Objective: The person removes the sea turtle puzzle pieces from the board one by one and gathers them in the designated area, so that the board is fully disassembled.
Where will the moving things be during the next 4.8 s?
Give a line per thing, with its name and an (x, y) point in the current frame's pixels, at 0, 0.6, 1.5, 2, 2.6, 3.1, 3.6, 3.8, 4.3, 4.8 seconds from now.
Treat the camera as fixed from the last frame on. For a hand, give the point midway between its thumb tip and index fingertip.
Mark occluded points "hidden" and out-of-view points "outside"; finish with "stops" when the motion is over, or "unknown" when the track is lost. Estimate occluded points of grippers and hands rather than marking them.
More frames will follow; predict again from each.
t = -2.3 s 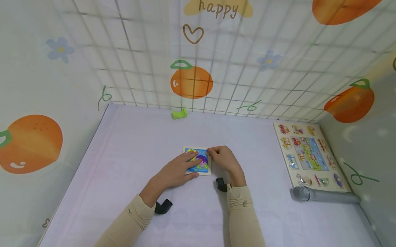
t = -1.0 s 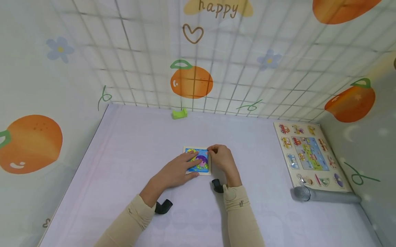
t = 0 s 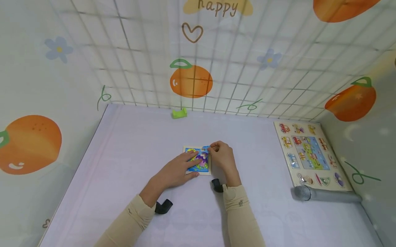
blue puzzle piece with purple tab: (206, 150) (234, 138) (243, 133) stops
right hand: (209, 147) (236, 136) (245, 132) (245, 134) (246, 135) (243, 140) (232, 144) (222, 147) (205, 153) (202, 153)

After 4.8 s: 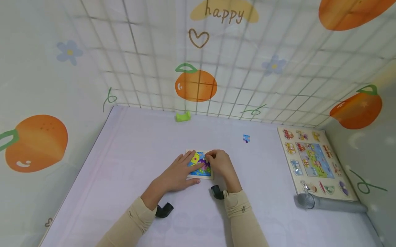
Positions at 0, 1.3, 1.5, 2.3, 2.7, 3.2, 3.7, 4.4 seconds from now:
blue and yellow puzzle piece: (200, 156) (211, 150) (215, 147) (225, 138) (228, 136) (230, 136) stops
right hand: (205, 156) (216, 149) (220, 147) (229, 138) (232, 135) (234, 135) (230, 136) (230, 136)

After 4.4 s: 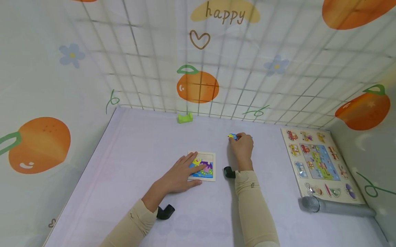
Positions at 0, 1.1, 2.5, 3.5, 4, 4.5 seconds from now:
right hand: (232, 137) (233, 140) (202, 150) (198, 153) stops

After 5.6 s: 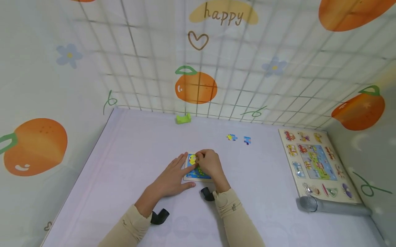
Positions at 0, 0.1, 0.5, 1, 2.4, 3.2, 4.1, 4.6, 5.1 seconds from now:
turtle face puzzle piece: (192, 158) (192, 158) (192, 158) (192, 158) (207, 145) (213, 136) stops
right hand: (196, 154) (196, 154) (194, 153) (192, 154) (208, 144) (214, 136) stops

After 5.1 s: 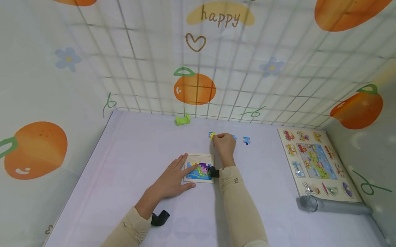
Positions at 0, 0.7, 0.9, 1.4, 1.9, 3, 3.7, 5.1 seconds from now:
right hand: (214, 138) (214, 143) (215, 146) (215, 152) (211, 161) (208, 168) stops

